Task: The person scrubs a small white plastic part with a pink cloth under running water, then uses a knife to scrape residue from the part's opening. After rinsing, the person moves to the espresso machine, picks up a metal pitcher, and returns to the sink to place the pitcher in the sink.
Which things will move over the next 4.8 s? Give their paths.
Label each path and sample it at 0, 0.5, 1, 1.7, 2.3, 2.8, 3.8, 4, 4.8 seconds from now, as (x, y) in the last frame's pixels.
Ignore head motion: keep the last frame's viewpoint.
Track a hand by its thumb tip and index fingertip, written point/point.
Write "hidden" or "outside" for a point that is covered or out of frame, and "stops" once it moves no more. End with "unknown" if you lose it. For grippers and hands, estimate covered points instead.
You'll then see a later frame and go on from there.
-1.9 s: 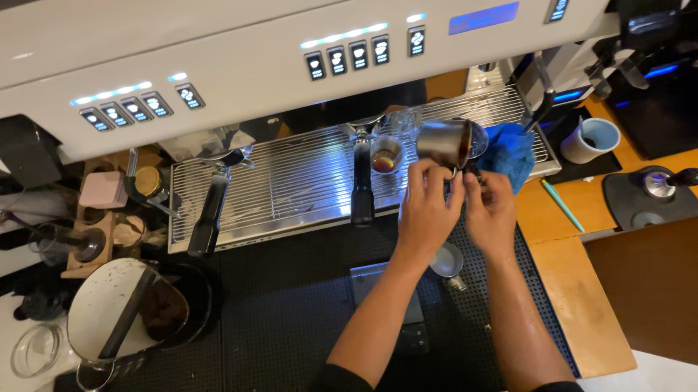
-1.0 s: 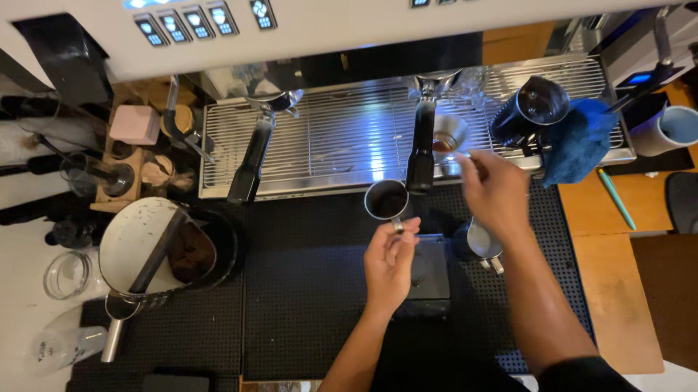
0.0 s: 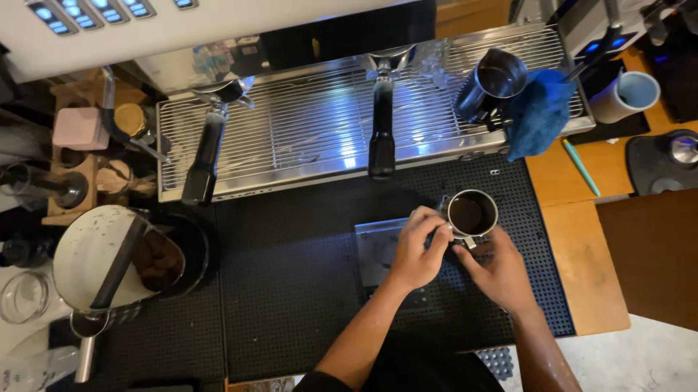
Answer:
steel pitcher with dark coffee residue: (471, 213) (470, 221) (479, 241) outside outside outside outside outside hidden
small steel espresso cup: (462, 234) (454, 219) (458, 246) hidden hidden hidden outside outside hidden
small steel cup with milky residue: (447, 223) (443, 228) (445, 247) hidden hidden hidden hidden hidden hidden
left hand: (448, 229)/(446, 234) (462, 246)/(438, 190) (470, 266)/(461, 209) outside outside outside outside outside outside
right hand: (457, 252)/(474, 225) (442, 242)/(462, 216) (456, 255)/(467, 235) outside outside outside outside outside outside

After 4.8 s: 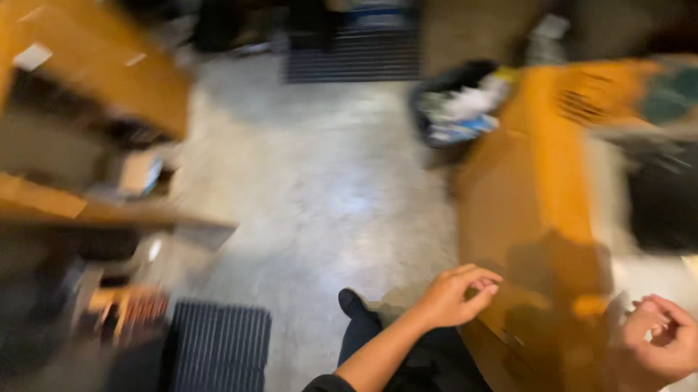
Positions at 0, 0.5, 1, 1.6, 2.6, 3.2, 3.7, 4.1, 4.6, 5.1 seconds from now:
left hand: (494, 290)/(498, 279) (209, 301)/(211, 294) (136, 336)/(140, 332) outside outside outside outside outside outside outside
right hand: (624, 306)/(660, 307) (289, 240)/(286, 232) (169, 271)/(166, 265) outside/(4, 295) outside outside outside outside outside outside

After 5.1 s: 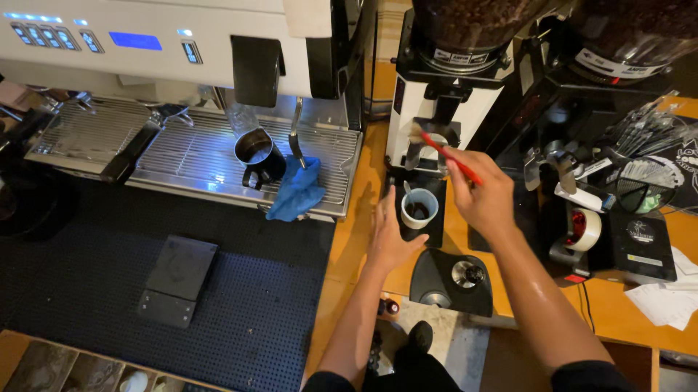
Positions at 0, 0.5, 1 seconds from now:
red-handled cleaning brush: (445, 155) (452, 172) (424, 182)
paper cup with spoon and coffee grounds: (419, 208) (420, 208) (355, 256)
left hand: (426, 239)/(388, 186) (435, 224)/(409, 190) (374, 270)/(344, 240)
right hand: (451, 164)/(449, 151) (460, 192)/(450, 171) (430, 197)/(422, 181)

